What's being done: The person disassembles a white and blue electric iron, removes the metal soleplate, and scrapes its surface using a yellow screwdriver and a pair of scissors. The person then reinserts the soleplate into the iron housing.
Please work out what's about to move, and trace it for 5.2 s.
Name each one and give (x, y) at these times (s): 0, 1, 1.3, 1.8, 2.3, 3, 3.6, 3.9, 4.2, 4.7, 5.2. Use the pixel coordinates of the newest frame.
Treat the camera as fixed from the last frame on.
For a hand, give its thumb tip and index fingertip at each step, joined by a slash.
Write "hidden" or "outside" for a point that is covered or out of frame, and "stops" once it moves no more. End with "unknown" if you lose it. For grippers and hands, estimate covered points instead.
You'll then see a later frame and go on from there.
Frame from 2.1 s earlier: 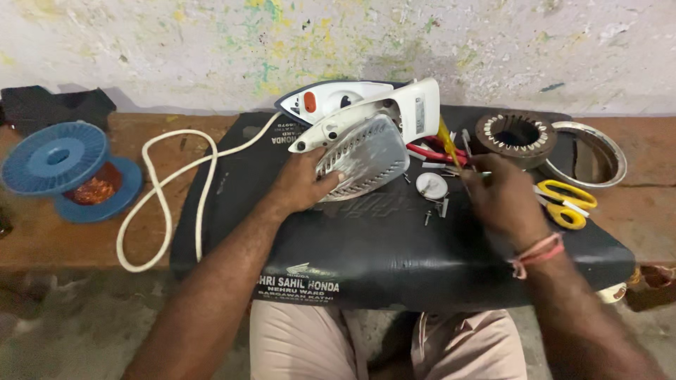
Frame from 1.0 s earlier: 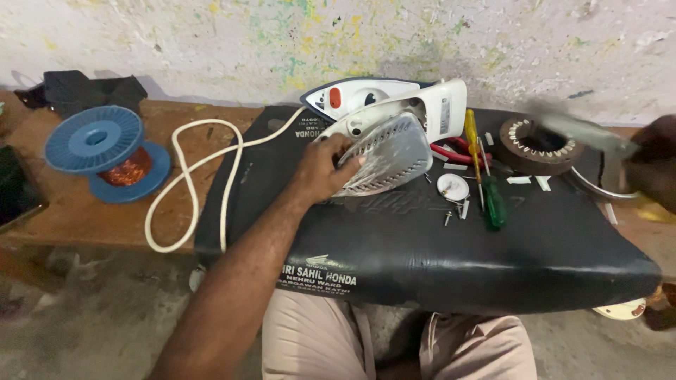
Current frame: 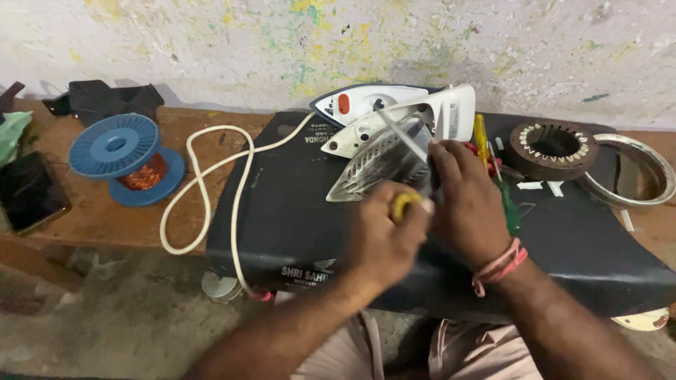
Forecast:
yellow-handled scissors: (425, 174) (467, 175) (465, 179) (444, 192) (439, 189) (438, 179) (420, 168) (457, 179) (473, 189) (444, 198) (431, 182)
metal iron soleplate: (382, 164) (382, 164) (382, 164) (373, 147) (371, 143) (370, 143) (371, 158) (375, 156) (377, 158) (375, 150) (371, 158)
left hand: (428, 202)/(421, 202) (396, 192)/(402, 199) (388, 172)/(395, 171) (371, 163)/(365, 140) (369, 169)/(370, 146) (370, 168)/(374, 143) (374, 168)/(374, 144) (373, 167)/(373, 144) (372, 169)/(370, 143) (371, 174)/(371, 148) (370, 176)/(372, 150)
right hand: (427, 189)/(438, 150) (401, 211)/(394, 180) (396, 167)/(396, 163) (392, 167)/(398, 158) (388, 164)/(399, 162) (387, 150)/(394, 159) (376, 149)/(388, 149) (410, 143)/(405, 154) (422, 153)/(423, 153) (395, 163)/(404, 160) (389, 168)/(392, 162)

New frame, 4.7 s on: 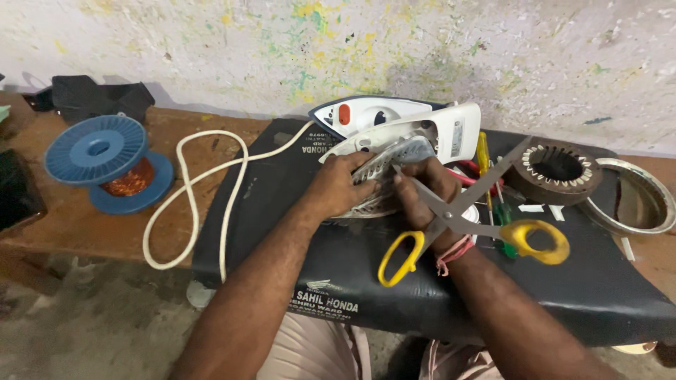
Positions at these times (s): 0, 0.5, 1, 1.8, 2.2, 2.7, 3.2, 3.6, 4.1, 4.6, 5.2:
yellow-handled scissors: (451, 216) (438, 198) (472, 175) (462, 194) (535, 194) (500, 208) (480, 207) (460, 193) (445, 158) (420, 190) (477, 216)
metal iron soleplate: (387, 171) (382, 177) (383, 173) (384, 176) (391, 178) (400, 174) (400, 173) (394, 174) (385, 180) (379, 183) (390, 173)
right hand: (401, 177)/(409, 173) (394, 181)/(397, 174) (408, 151)/(407, 157) (406, 156)/(408, 163) (483, 148)/(470, 151) (445, 167)/(446, 167) (422, 167)/(428, 164) (409, 160)/(419, 161) (403, 155)/(410, 144) (407, 166)/(409, 158) (419, 173)/(416, 174)

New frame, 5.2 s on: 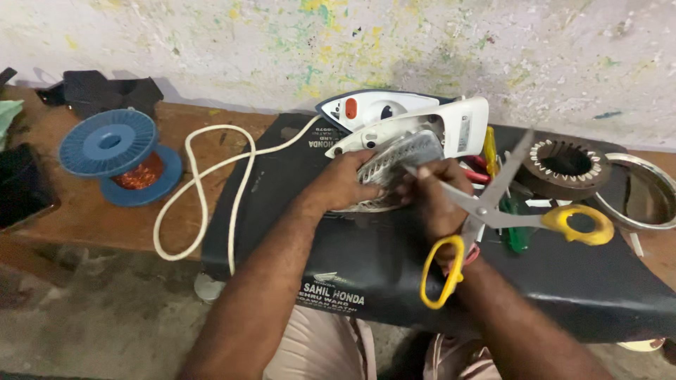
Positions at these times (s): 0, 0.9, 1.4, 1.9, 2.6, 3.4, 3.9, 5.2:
yellow-handled scissors: (483, 211) (399, 214) (442, 187) (436, 190) (437, 189) (465, 224) (434, 217) (381, 208)
metal iron soleplate: (396, 167) (409, 155) (400, 159) (399, 159) (400, 160) (396, 169) (399, 165) (408, 156)
left hand: (378, 193)/(382, 162) (378, 192)/(381, 163) (381, 192)/(382, 167) (384, 185)/(380, 169) (374, 191)/(375, 173) (366, 199)/(367, 168) (368, 196)/(366, 175) (368, 194)/(365, 177)
right hand: (425, 167)/(422, 169) (378, 196)/(365, 171) (379, 164)/(382, 165) (378, 165)/(378, 169) (379, 163)/(381, 165) (405, 193)/(410, 189) (374, 191)/(385, 187) (369, 188)/(363, 178)

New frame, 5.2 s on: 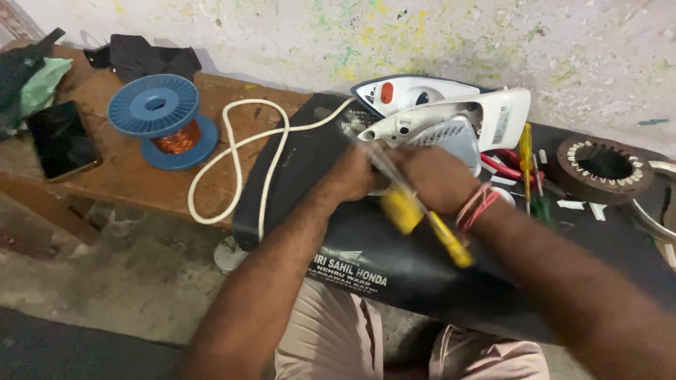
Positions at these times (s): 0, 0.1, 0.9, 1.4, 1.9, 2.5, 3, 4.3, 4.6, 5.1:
yellow-handled scissors: (407, 195) (449, 182) (494, 221) (490, 224) (466, 204) (457, 206) (463, 206) (457, 208) (464, 209) (475, 206)
metal iron soleplate: (438, 146) (431, 149) (427, 156) (426, 158) (428, 152) stops
left hand: (393, 181)/(392, 163) (390, 179)/(387, 162) (400, 172)/(392, 160) (396, 155)/(386, 162) (400, 180)/(390, 164) stops
right hand: (396, 174)/(391, 163) (395, 163)/(402, 157) (435, 179)/(436, 184) (429, 182)/(432, 186) (407, 176)/(413, 168) (401, 179)/(409, 171) (403, 171)/(411, 168) (402, 176)/(409, 168) (406, 172)/(411, 169) (419, 160)/(429, 158)

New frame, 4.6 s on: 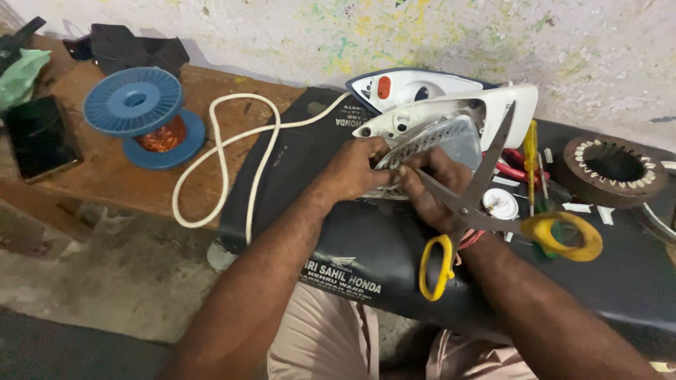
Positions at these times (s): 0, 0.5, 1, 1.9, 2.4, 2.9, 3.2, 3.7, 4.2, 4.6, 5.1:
yellow-handled scissors: (466, 212) (478, 209) (470, 222) (428, 179) (463, 186) (492, 192) (503, 198) (435, 175) (438, 191) (423, 212) (456, 210)
metal iron soleplate: (433, 148) (430, 151) (428, 151) (423, 167) stops
left hand: (399, 176)/(387, 164) (396, 177)/(391, 161) (399, 151)/(379, 150) (424, 215)/(414, 206) (470, 207)/(453, 175) (524, 212)/(520, 218) (531, 213)/(534, 215) (453, 186)/(459, 191) (449, 195)/(448, 207) (438, 188)/(435, 200) (472, 226)/(457, 219)
right hand: (405, 172)/(411, 168) (420, 160)/(430, 157) (418, 166)/(429, 159) (472, 183)/(428, 167) (593, 190)/(510, 165) (500, 189)/(474, 165) (508, 195)/(462, 164) (466, 220)/(450, 195) (545, 240)/(518, 179) (480, 264)/(445, 236) (465, 169)/(459, 165)

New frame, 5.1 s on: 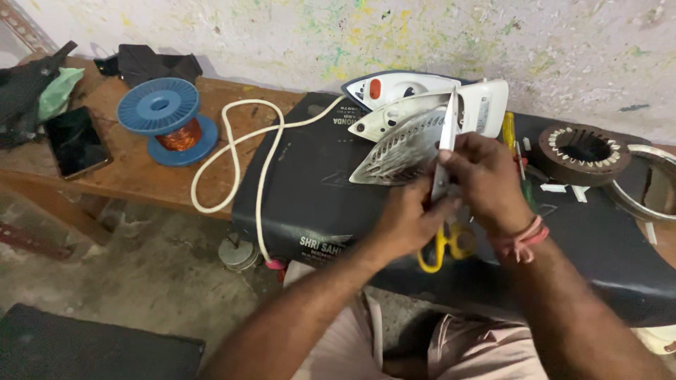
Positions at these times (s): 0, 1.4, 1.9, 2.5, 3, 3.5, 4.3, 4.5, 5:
yellow-handled scissors: (441, 190) (451, 190) (469, 189) (459, 188) (480, 182) (444, 190) (469, 186) (445, 191) (474, 186)
left hand: (456, 202)/(443, 199) (380, 156)/(382, 149) stops
right hand: (446, 153)/(442, 150) (425, 177)/(412, 149) (427, 173)/(416, 146) (427, 174)/(415, 147) (435, 164)/(430, 136) (422, 179)/(411, 149) (422, 168)/(416, 144) (421, 178)/(406, 153) (430, 173)/(421, 146)

